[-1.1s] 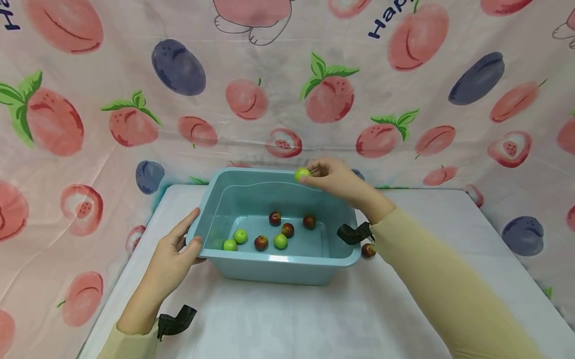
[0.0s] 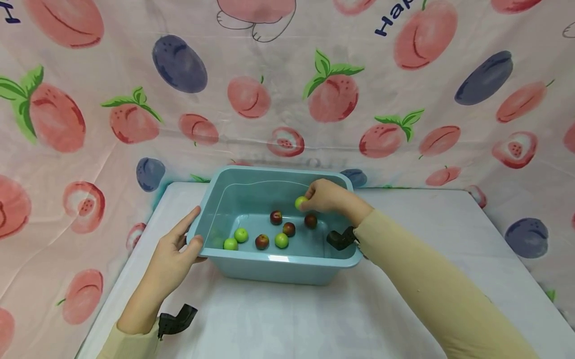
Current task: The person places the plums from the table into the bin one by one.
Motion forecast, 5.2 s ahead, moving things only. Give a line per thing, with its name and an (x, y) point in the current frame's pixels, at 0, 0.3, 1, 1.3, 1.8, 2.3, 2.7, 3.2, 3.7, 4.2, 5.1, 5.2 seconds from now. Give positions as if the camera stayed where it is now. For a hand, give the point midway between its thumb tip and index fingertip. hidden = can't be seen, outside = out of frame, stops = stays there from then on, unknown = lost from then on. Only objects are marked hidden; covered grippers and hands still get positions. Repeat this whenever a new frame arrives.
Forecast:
green plum: (301, 203) (297, 221) stops
dark red plum with yellow patch: (371, 252) (371, 252) (371, 252) (371, 252) (371, 252) (369, 252) (371, 251) (371, 251) (373, 249) (381, 241) (373, 188) (368, 181)
right hand: (305, 206) (305, 197) (349, 171) (371, 180) (376, 215) (374, 245) (370, 249) (369, 251) (372, 249) (381, 242) (372, 191) (367, 184)

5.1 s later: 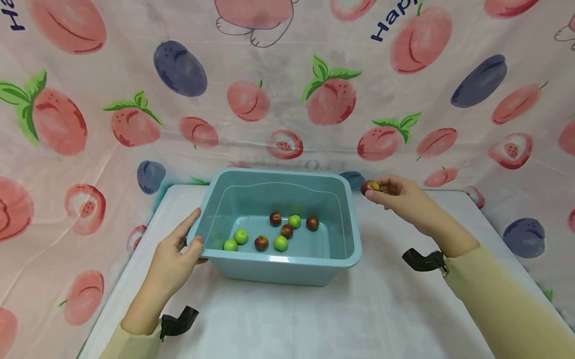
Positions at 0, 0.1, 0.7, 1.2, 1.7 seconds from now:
dark red plum with yellow patch: (369, 187) (365, 181) (313, 172) (291, 188) (283, 199)
right hand: (369, 191) (364, 185) (314, 176) (292, 191) (285, 202)

